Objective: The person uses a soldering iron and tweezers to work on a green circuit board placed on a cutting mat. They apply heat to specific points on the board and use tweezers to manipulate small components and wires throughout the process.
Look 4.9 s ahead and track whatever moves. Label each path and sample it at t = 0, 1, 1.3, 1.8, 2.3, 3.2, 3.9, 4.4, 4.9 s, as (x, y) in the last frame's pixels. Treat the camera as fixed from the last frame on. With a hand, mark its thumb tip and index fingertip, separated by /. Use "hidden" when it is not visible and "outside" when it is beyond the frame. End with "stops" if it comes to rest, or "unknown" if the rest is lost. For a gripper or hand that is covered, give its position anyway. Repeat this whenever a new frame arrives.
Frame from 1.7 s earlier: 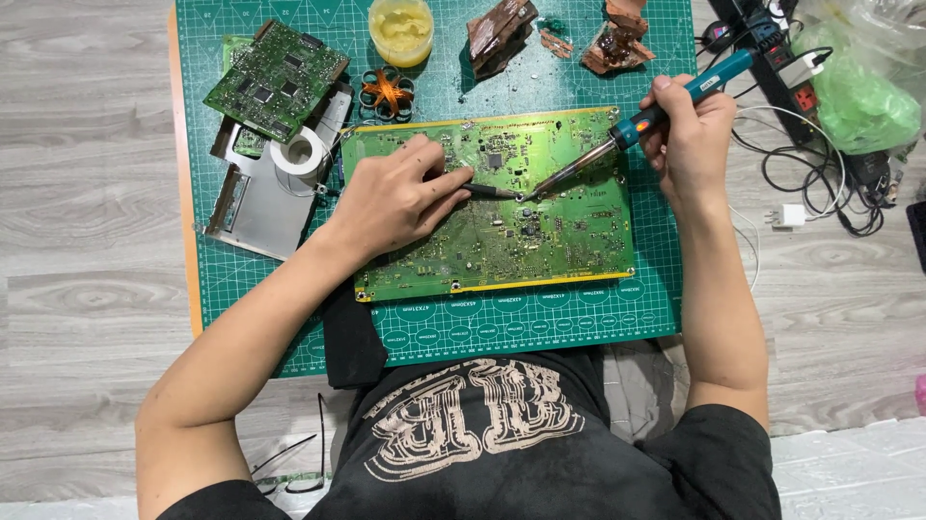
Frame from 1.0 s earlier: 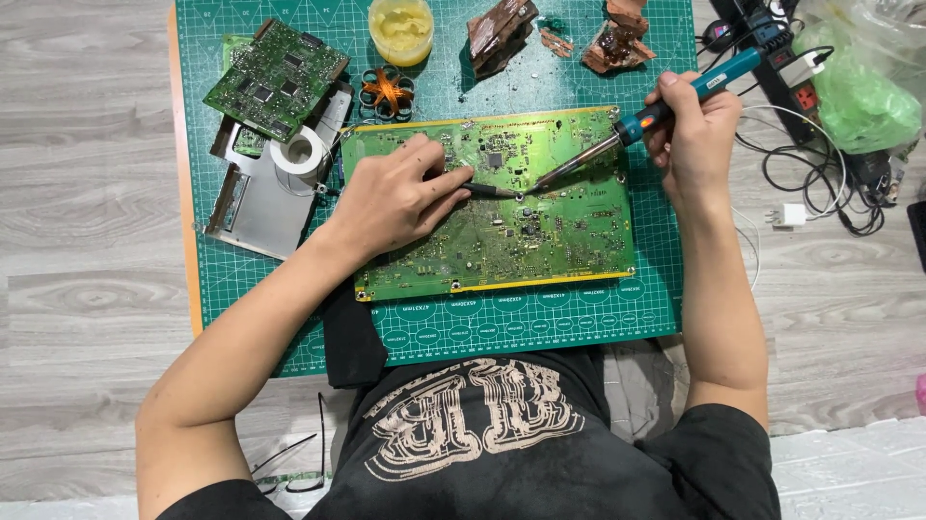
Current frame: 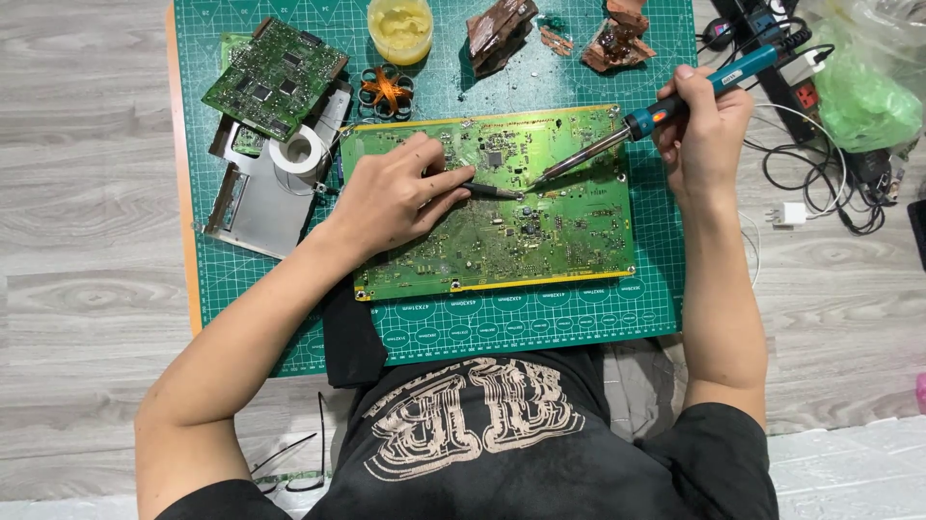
teal-handled soldering iron: (657, 116) (671, 97) (656, 80) (658, 77) (656, 71) (643, 70) (640, 66) (642, 60) (634, 65)
black tweezers: (483, 189) (469, 164) (464, 148) (469, 156) stops
left hand: (468, 189)/(470, 172) (457, 168)/(454, 153) (448, 153)/(444, 136) (449, 159)/(450, 149) (455, 159)/(451, 149) stops
right hand: (678, 69)/(664, 101) (708, 62)/(697, 80) (689, 69)/(662, 66) (689, 67)/(666, 64) (688, 65)/(667, 56) (662, 72)/(653, 50) (660, 71)/(650, 49) (664, 71)/(656, 47) (647, 77)/(641, 48)

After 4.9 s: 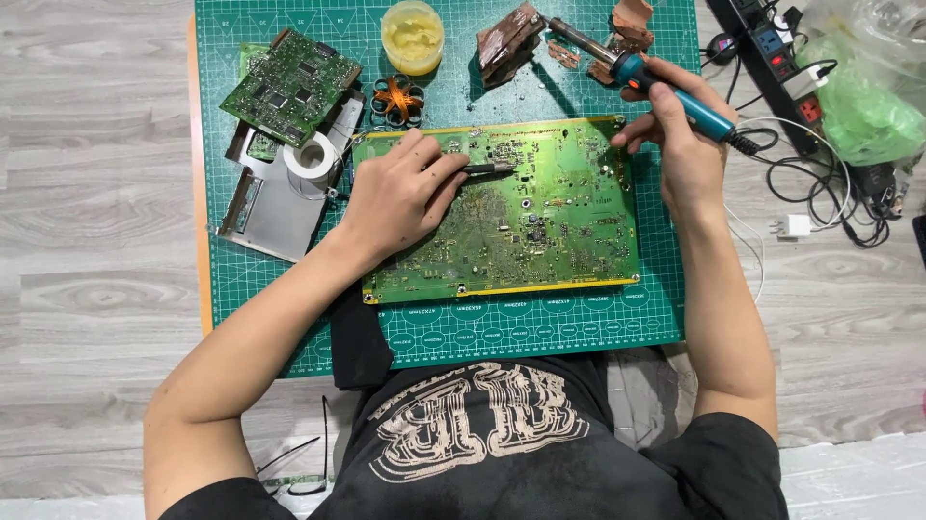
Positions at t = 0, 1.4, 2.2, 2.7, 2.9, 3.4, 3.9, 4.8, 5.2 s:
teal-handled soldering iron: (639, 77) (640, 79) (660, 87) (682, 92) (691, 105) (666, 116) (651, 126) stops
black tweezers: (477, 169) (478, 169) (477, 169) (473, 164) (455, 150) (445, 140) (437, 134) (453, 153) (454, 153)
left hand: (463, 172)/(462, 160) (463, 172)/(462, 161) (463, 173)/(461, 154) (461, 167)/(454, 156) (442, 151)/(434, 142) (431, 141)/(424, 134) (423, 136)/(414, 133) (441, 155)/(430, 149) (442, 155)/(431, 149)
right hand: (652, 88)/(646, 60) (652, 90)/(647, 64) (686, 85)/(672, 79) (730, 66)/(688, 84) (739, 69)/(703, 98) (722, 96)/(667, 104) (660, 97)/(663, 112) (651, 100)/(658, 121) (651, 99)/(657, 123)

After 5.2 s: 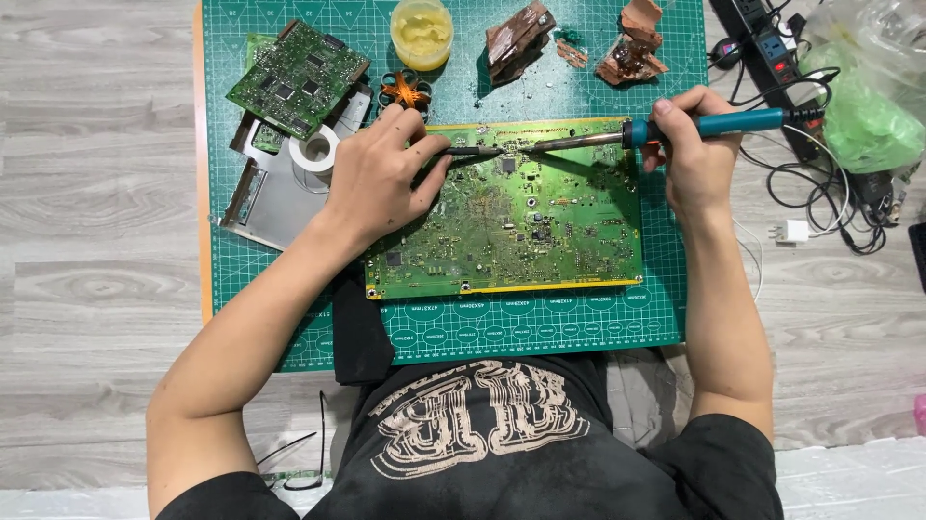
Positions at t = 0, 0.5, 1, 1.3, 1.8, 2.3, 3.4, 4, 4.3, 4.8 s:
teal-handled soldering iron: (653, 131) (653, 133) (653, 135) (653, 137) (650, 136) (651, 133) (653, 137) (652, 140) (653, 139) (687, 98)
left hand: (449, 151)/(439, 145) (449, 152)/(439, 145) (449, 151)/(439, 145) (449, 150)/(439, 144) (449, 151)/(439, 144) (450, 152)/(439, 143) (461, 162)/(457, 156) stops
right hand: (660, 101)/(665, 125) (656, 103)/(663, 126) (657, 102)/(665, 129) (656, 104)/(664, 128) (657, 103)/(663, 129) (656, 104)/(664, 128) (659, 105)/(659, 125) (655, 108)/(662, 131) (655, 107)/(663, 132) (726, 79)/(705, 94)

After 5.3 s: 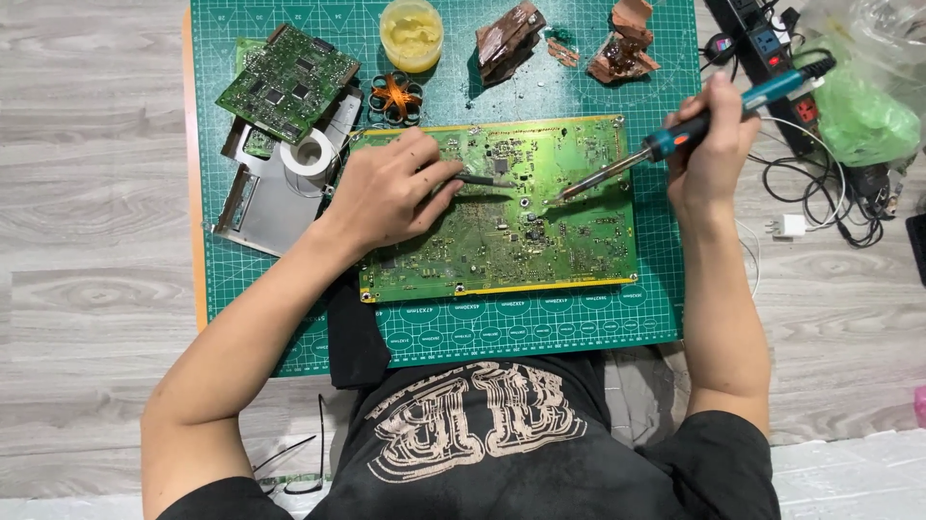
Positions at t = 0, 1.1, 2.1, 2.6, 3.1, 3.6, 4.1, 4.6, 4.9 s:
teal-handled soldering iron: (674, 137) (652, 134) (727, 94) (742, 108) (652, 139) stops
right hand: (713, 79)/(700, 105) (680, 81)/(662, 120) (792, 77)/(757, 92) (792, 76)/(761, 104) (672, 89)/(658, 125) stops

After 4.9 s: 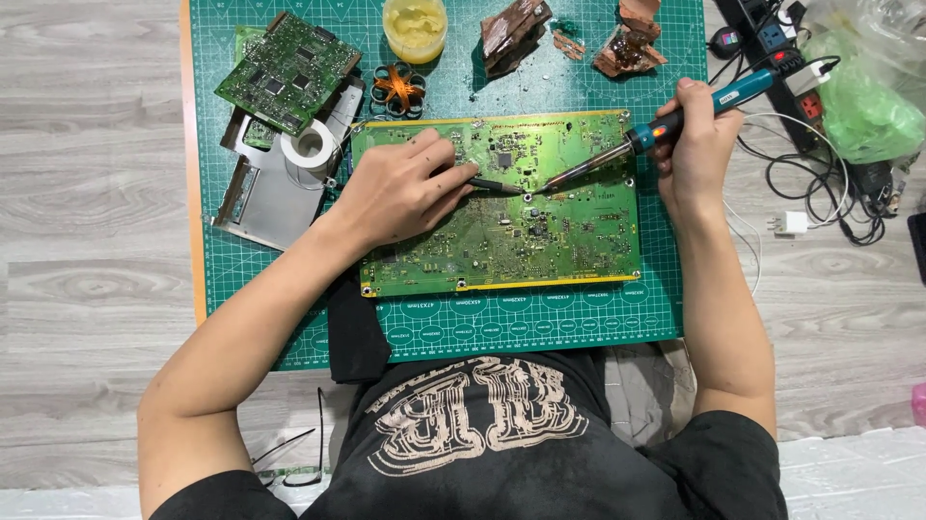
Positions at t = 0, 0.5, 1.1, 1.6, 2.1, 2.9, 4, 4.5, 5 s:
black tweezers: (486, 183) (487, 182) (487, 185) (485, 176) (483, 174) (466, 145) (465, 153) stops
left hand: (472, 182)/(468, 169) (471, 181)/(468, 169) (474, 183)/(468, 171) (470, 176)/(464, 162) (469, 174)/(463, 161) (454, 147)/(444, 139) (454, 153)/(444, 145) stops
right hand: (684, 82)/(669, 117) (676, 83)/(661, 120) (678, 82)/(665, 118) (680, 93)/(678, 111) (678, 98)/(667, 110) (685, 75)/(674, 96) (675, 82)/(671, 104) stops

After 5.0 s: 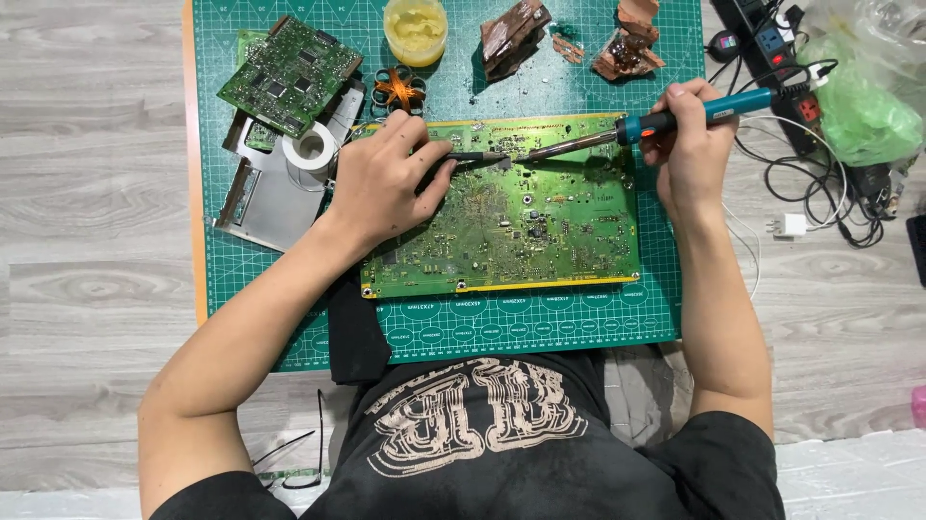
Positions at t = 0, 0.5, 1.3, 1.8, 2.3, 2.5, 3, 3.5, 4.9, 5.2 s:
right hand: (673, 89)/(668, 108) (677, 86)/(663, 112) (674, 84)/(661, 112) (674, 85)/(660, 111) (652, 92)/(653, 107) (654, 93)/(653, 108) (657, 111)/(659, 114) (658, 112)/(655, 113) stops

